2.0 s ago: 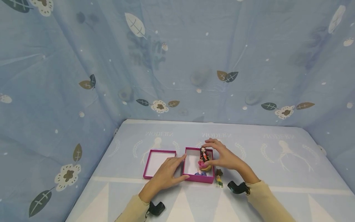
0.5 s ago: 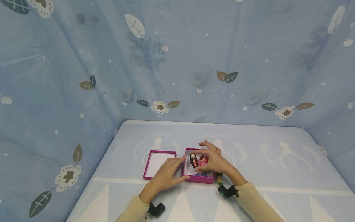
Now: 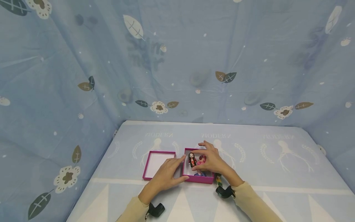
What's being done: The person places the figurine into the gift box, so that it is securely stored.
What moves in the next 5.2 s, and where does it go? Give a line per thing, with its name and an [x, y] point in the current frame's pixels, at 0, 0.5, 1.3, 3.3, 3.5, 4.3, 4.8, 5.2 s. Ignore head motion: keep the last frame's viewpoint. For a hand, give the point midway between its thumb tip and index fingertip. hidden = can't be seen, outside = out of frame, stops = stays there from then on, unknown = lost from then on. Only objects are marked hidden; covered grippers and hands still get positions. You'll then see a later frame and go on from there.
right hand: [190, 162] [189, 161] [190, 163] [189, 163] [189, 162] [213, 162] [218, 173] [217, 176]

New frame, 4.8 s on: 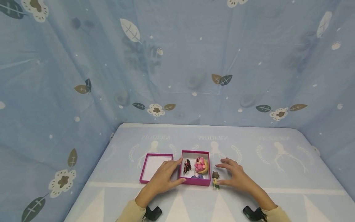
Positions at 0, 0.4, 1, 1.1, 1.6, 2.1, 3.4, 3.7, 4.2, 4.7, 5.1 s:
brown-haired figurine in yellow and green: [216, 180] [216, 180] [215, 179] [215, 179] [216, 179] [217, 179] [214, 162] [213, 159] [203, 155] [194, 160] [189, 164]
right hand: [215, 175] [215, 178] [212, 179] [212, 180] [213, 181] [215, 181] [213, 165] [211, 160] [201, 156] [192, 162] [188, 164]

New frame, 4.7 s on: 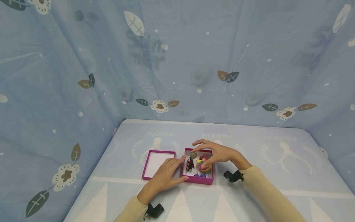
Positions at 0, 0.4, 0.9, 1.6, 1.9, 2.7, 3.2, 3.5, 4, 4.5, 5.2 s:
brown-haired figurine in yellow and green: [197, 159] [192, 162] [190, 163] [188, 166] [189, 167] [190, 169] [191, 170] [191, 170] [191, 172] stops
right hand: [195, 160] [191, 163] [188, 164] [186, 168] [187, 169] [189, 171] stops

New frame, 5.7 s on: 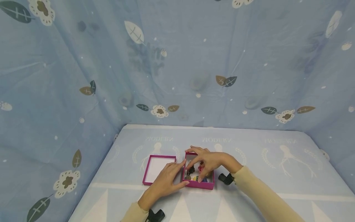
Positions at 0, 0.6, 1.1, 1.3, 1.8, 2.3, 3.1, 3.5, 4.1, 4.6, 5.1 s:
left hand: [186, 172] [186, 172] [186, 172] [186, 172] [186, 172] [186, 172] [153, 168] [150, 171] [148, 174] stops

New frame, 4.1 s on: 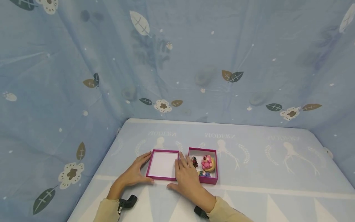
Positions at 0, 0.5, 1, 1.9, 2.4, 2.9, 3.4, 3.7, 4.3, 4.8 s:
magenta gift box lid: [163, 165] [163, 165] [162, 164] [156, 161] [171, 153] [193, 144] [198, 143] [199, 142] [199, 136] [201, 133]
left hand: [151, 168] [151, 168] [150, 167] [144, 165] [159, 156] [180, 147] [184, 146] [185, 146] [185, 143] [184, 142]
right hand: [171, 174] [173, 172] [170, 170] [166, 167] [182, 159] [205, 151] [209, 149] [210, 148] [211, 144] [215, 143]

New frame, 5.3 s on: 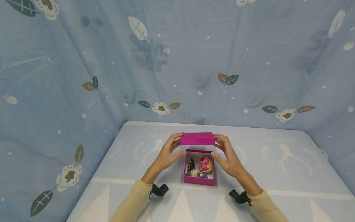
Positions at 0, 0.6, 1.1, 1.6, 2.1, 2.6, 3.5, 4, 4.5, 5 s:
magenta gift box lid: [197, 139] [199, 139] [200, 141] [201, 144] [202, 146] [202, 154] [201, 159] [201, 161] [201, 162] [200, 164]
left hand: [183, 144] [184, 143] [185, 146] [186, 149] [186, 151] [187, 160] [186, 164] [187, 167] [188, 168] [187, 170]
right hand: [211, 145] [211, 145] [213, 148] [214, 153] [216, 154] [217, 162] [215, 167] [215, 168] [215, 170] [213, 172]

